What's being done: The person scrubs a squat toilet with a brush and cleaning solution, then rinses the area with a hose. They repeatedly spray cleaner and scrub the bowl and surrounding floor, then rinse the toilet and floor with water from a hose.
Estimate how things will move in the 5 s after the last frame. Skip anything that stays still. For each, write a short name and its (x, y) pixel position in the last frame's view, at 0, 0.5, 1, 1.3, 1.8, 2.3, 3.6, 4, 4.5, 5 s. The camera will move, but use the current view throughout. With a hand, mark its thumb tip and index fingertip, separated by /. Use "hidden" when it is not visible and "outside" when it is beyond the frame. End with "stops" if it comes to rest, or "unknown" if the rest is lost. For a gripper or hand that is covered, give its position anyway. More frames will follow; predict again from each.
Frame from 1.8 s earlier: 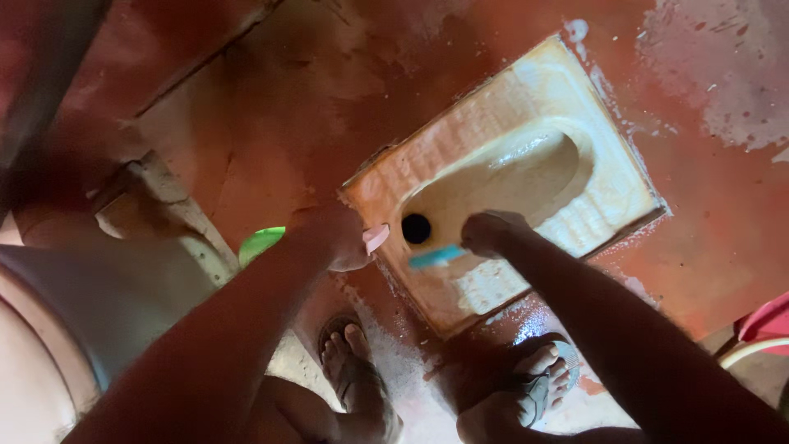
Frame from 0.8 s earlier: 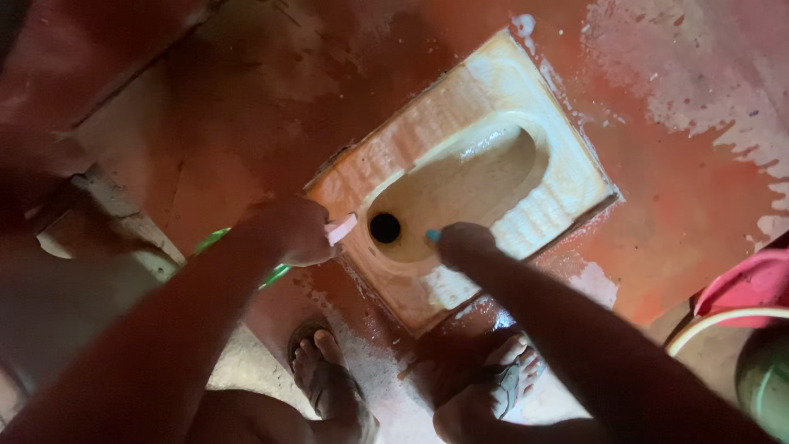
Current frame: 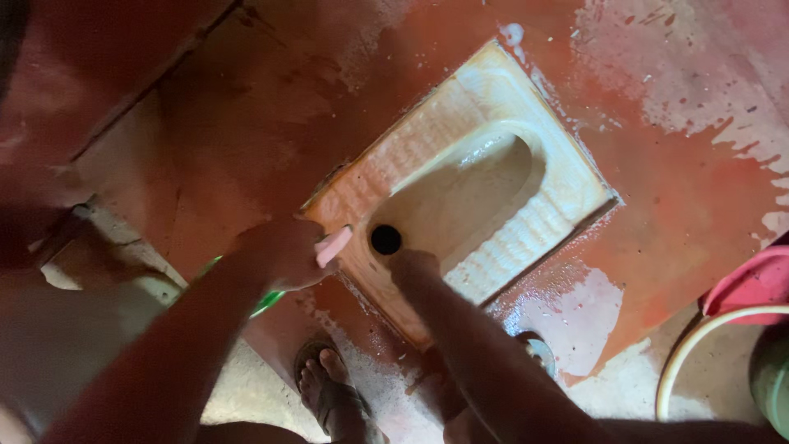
turquoise toilet brush: hidden hidden hidden (392, 237) hidden hidden (399, 256) (428, 179) (395, 216) (440, 165)
green spray bottle: (261, 277) (267, 280) (281, 284) (270, 298) (264, 311) (241, 324) (246, 327) (267, 309) (284, 269) (279, 267)
left hand: (332, 271)/(316, 247) (340, 274)/(325, 248) (352, 266)/(337, 239) (341, 267)/(324, 241) (340, 272)/(318, 246) (318, 277)/(296, 245) (320, 275)/(300, 255) (336, 265)/(317, 242) (366, 237)/(347, 213) (361, 235)/(343, 211)
right hand: (402, 267)/(405, 268) (408, 258)/(414, 259) (389, 269)/(405, 264) (383, 245)/(389, 247) (380, 251)/(392, 252) (396, 241)/(401, 242) (407, 246)/(411, 247) (431, 203)/(435, 202) (407, 235)/(412, 234) (446, 192)/(451, 191)

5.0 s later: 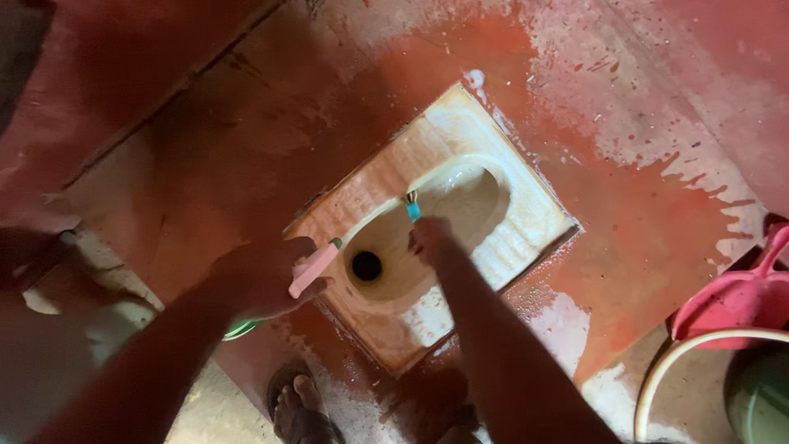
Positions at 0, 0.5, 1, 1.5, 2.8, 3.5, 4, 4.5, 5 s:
turquoise toilet brush: (415, 215) (439, 204) (453, 202) (490, 195) (437, 259) (469, 245) (523, 254) (565, 266) (509, 265)
green spray bottle: (251, 311) (251, 309) (254, 308) (265, 313) (262, 306) (266, 304) (259, 293) (270, 317) (271, 318)
left hand: (331, 281)/(316, 259) (326, 279)/(311, 258) (328, 282)/(313, 259) (344, 293)/(331, 268) (345, 295)/(322, 267) (349, 281)/(323, 267) (339, 282)/(316, 270) (329, 290)/(310, 279) (330, 290)/(315, 278)
right hand: (421, 240)/(426, 239) (432, 231)/(438, 231) (444, 220)/(448, 224) (500, 208)/(506, 207) (446, 264)/(457, 268) (485, 240)/(486, 242) (556, 279)/(555, 271) (588, 314)/(583, 290) (532, 289)/(523, 260)

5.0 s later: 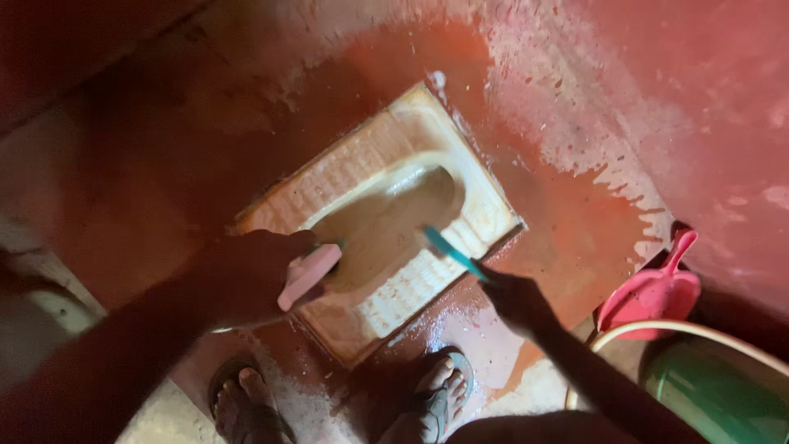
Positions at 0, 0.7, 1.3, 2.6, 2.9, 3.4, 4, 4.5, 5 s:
turquoise toilet brush: (466, 263) (407, 253) (421, 273) hidden hidden hidden hidden hidden hidden
green spray bottle: (240, 308) (148, 358) (233, 367) hidden hidden hidden hidden hidden hidden
left hand: (302, 281)/(286, 269) (349, 312)/(340, 294) (330, 368)/(328, 327) unknown
right hand: (485, 284)/(478, 259) (444, 292)/(408, 267) (425, 308)/(435, 279) unknown

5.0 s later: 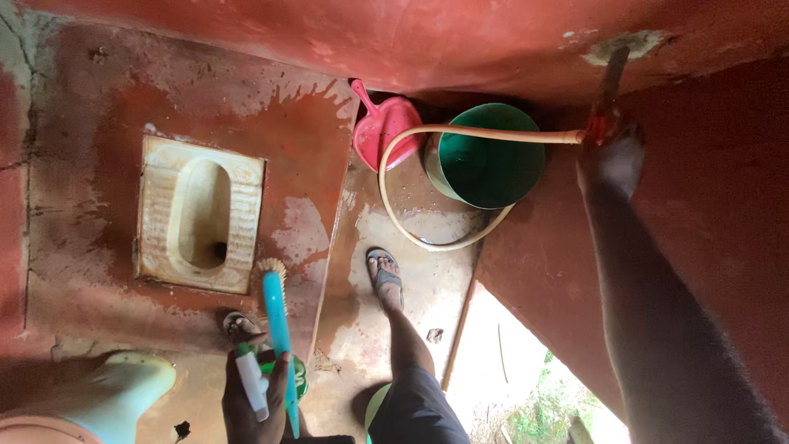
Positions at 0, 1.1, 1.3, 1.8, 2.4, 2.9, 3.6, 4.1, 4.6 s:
turquoise toilet brush: (282, 348) (333, 310) (352, 298) (358, 268) (346, 258) (349, 264) (333, 267) (332, 281) (318, 330)
green spray bottle: (274, 377) (323, 336) (345, 320) (352, 280) (339, 267) (341, 274) (326, 279) (328, 295) (313, 342)
beige water hose: (383, 163) (383, 163) (383, 163) (383, 163) (383, 163) (375, 164) (368, 173) (361, 178) (314, 259)
red tap handle: (598, 130) (578, 125) (578, 125) hidden hidden hidden hidden hidden hidden
left hand: (287, 355)/(251, 331) (342, 319)/(324, 298) (357, 306)/(338, 289) (356, 269)/(343, 260) (345, 255)/(332, 248) (336, 264)/(323, 257) (337, 272)/(325, 264) (336, 286)/(324, 279) (320, 332)/(302, 326)
right hand: (587, 129)/(599, 124) (558, 184)/(568, 171) (516, 242)/(526, 236) (507, 206)/(513, 189) (465, 208)/(472, 207) (448, 208)/(453, 210) (453, 209)/(458, 210) (490, 221)/(493, 222) (441, 254)/(443, 256)

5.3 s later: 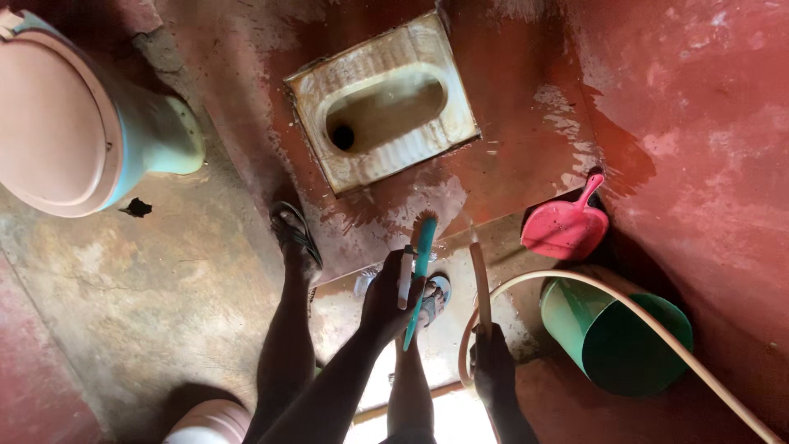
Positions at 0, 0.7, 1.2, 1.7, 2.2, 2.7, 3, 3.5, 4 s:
turquoise toilet brush: (419, 276) (412, 262) (341, 264) (287, 244) (280, 242) (277, 246) (267, 235) (262, 219) (195, 170)
green spray bottle: (408, 286) (399, 287) (340, 296) (292, 274) (286, 275) (282, 281) (272, 271) (257, 257) (167, 191)
beige water hose: (530, 276) (514, 270) (464, 267) (420, 276) (425, 255) (432, 249) (454, 245) (428, 219) (406, 171)
left hand: (421, 279)/(410, 252) (413, 266)/(400, 244) (343, 270)/(329, 256) (287, 243)/(277, 233) (282, 247)/(270, 236) (279, 249)/(264, 239) (271, 241)/(254, 229) (261, 231)/(245, 214) (191, 174)/(174, 141)
right hand: (478, 328)/(470, 334) (476, 305)/(470, 311) (410, 297)/(417, 294) (360, 251)/(368, 256) (351, 213)/(364, 213) (400, 147)/(409, 151) (466, 133)/(476, 142) (452, 113)/(464, 126) (482, 117)/(484, 103)

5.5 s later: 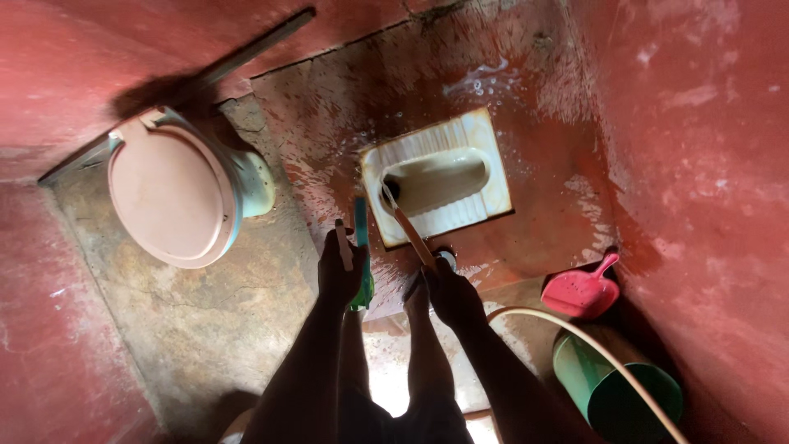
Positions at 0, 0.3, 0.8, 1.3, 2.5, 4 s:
turquoise toilet brush: (362, 244) (350, 259) (333, 271) (262, 246) (341, 258) (390, 254)
green spray bottle: (355, 279) (340, 300) (320, 316) (250, 287) (320, 272) (370, 261)
beige water hose: (524, 311) (534, 334) (529, 349) (507, 338) (541, 342) (549, 339)
left hand: (365, 250)/(350, 232) (351, 261)/(329, 233) (332, 279)/(315, 255) (265, 249)/(245, 224) (341, 254)/(328, 226) (388, 261)/(381, 225)
right hand: (427, 272)/(437, 270) (419, 286)/(429, 279) (408, 294)/(422, 292) (401, 279)/(411, 272) (473, 302)/(479, 308) (461, 330)/(466, 327)

